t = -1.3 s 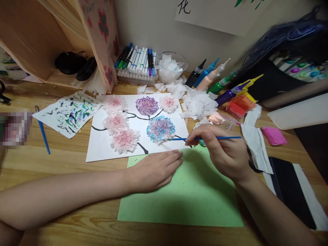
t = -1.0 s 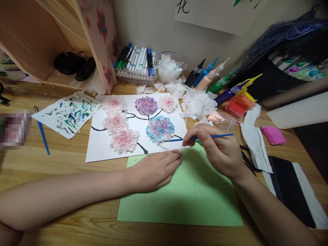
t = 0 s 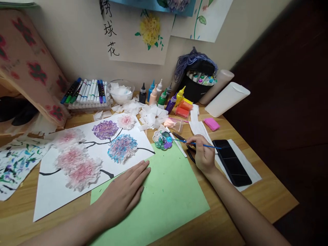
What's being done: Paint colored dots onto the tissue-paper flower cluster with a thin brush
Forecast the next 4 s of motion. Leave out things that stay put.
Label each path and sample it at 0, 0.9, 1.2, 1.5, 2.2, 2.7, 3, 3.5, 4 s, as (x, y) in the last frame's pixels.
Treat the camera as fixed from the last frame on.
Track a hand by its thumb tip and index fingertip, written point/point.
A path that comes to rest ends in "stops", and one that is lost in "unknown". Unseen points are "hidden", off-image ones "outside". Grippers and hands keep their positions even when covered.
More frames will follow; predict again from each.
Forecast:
thin blue paintbrush: (195, 143) (197, 141) (161, 161) (156, 162) (153, 163) (155, 161) (155, 160) (154, 161) (156, 164)
right hand: (197, 140)/(187, 144) (201, 137)/(191, 140) (166, 157)/(155, 164) (161, 157)/(150, 166) (157, 158)/(145, 166) (159, 157)/(149, 164) (159, 155)/(149, 162) (158, 157)/(146, 162) (160, 163)/(147, 166)

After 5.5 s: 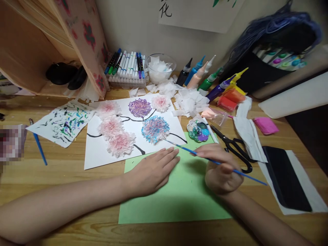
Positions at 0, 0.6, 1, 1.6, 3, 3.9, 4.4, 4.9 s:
thin blue paintbrush: (211, 161) (248, 141) (252, 142) (206, 158) (181, 165) (185, 163) (188, 162) (256, 140)
left hand: (169, 171)/(179, 159) (165, 167)/(180, 158) (166, 169)/(181, 158) (170, 173)/(179, 159) (176, 185)/(179, 164) (175, 185)/(180, 163) (174, 185)/(180, 163) (169, 179)/(181, 160)
right hand: (226, 163)/(198, 154) (262, 138)/(237, 141) (259, 138)/(236, 140) (214, 160)/(197, 156) (182, 171)/(168, 161) (186, 169)/(171, 158) (188, 165)/(173, 157) (283, 139)/(242, 139)

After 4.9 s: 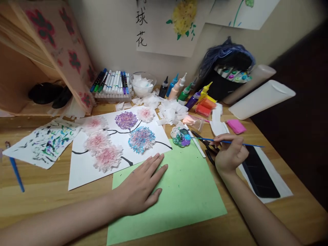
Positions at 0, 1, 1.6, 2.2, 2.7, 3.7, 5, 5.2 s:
thin blue paintbrush: (224, 141) (218, 144) (176, 145) (177, 143) (177, 147) (224, 143) (179, 151) (177, 147)
left hand: (159, 188)/(168, 167) (159, 185)/(169, 166) (159, 186)/(165, 160) (159, 186)/(164, 160) (159, 185)/(165, 160) (157, 177)/(166, 158) (158, 182)/(165, 160) (158, 182)/(165, 160)
right hand: (241, 138)/(215, 141) (218, 142)/(203, 142) (173, 145)/(166, 146) (177, 143)/(170, 144) (175, 147)/(168, 148) (220, 139)/(211, 143) (181, 151)/(171, 150) (177, 147)/(168, 147)

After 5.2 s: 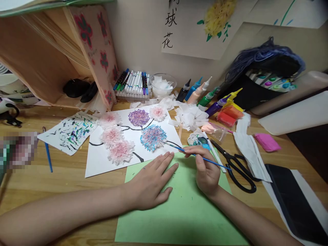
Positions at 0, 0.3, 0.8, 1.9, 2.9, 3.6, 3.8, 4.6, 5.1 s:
thin blue paintbrush: (196, 156) (194, 155) (192, 153) (193, 156) (194, 155) (244, 151) (245, 150) (249, 153) (247, 153)
left hand: (169, 188)/(179, 166) (169, 189)/(178, 166) (169, 189)/(178, 166) (169, 189)/(178, 166) (169, 189)/(178, 166) (168, 182)/(180, 164) stops
right hand: (196, 155)/(185, 154) (192, 153)/(182, 151) (191, 153)/(181, 149) (191, 155)/(181, 152) (192, 157)/(182, 154) (246, 147)/(230, 151) stops

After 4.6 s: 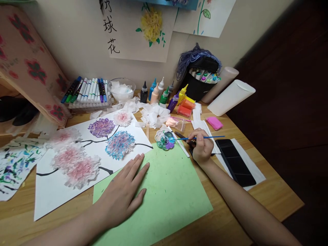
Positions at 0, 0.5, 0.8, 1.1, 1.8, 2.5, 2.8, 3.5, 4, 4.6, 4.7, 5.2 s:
thin blue paintbrush: (198, 138) (197, 138) (197, 138) (204, 137) (156, 156) (155, 159) (155, 158) (156, 159) (158, 159) (155, 159) (154, 160) (196, 134)
left hand: (142, 186)/(150, 165) (142, 186)/(150, 165) (143, 186)/(150, 165) (143, 187)/(150, 165) (146, 193)/(149, 167) (146, 192)/(149, 167) (146, 193)/(149, 167) (146, 192)/(150, 167) (146, 192)/(150, 167) (146, 191)/(149, 167) (146, 191)/(150, 167) (144, 189)/(149, 166)
right hand: (197, 135)/(187, 141) (196, 135)/(187, 142) (197, 135)/(187, 141) (206, 135)/(194, 138) (155, 156)/(146, 157) (154, 158)/(145, 159) (153, 158)/(144, 158) (155, 159)/(146, 160) (157, 159)/(148, 160) (154, 159)/(145, 160) (152, 160)/(143, 161) (195, 131)/(185, 140)

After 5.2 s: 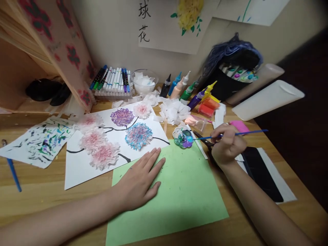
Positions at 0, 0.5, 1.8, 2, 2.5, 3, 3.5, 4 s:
thin blue paintbrush: (225, 135) (215, 131) (175, 163) (173, 163) (174, 160) (177, 160) (235, 130) (213, 123)
right hand: (226, 131)/(209, 140) (213, 127)/(204, 135) (173, 165)/(162, 160) (171, 165)/(160, 159) (173, 163)/(162, 157) (174, 162)/(163, 158) (230, 127)/(209, 132) (210, 119)/(203, 131)

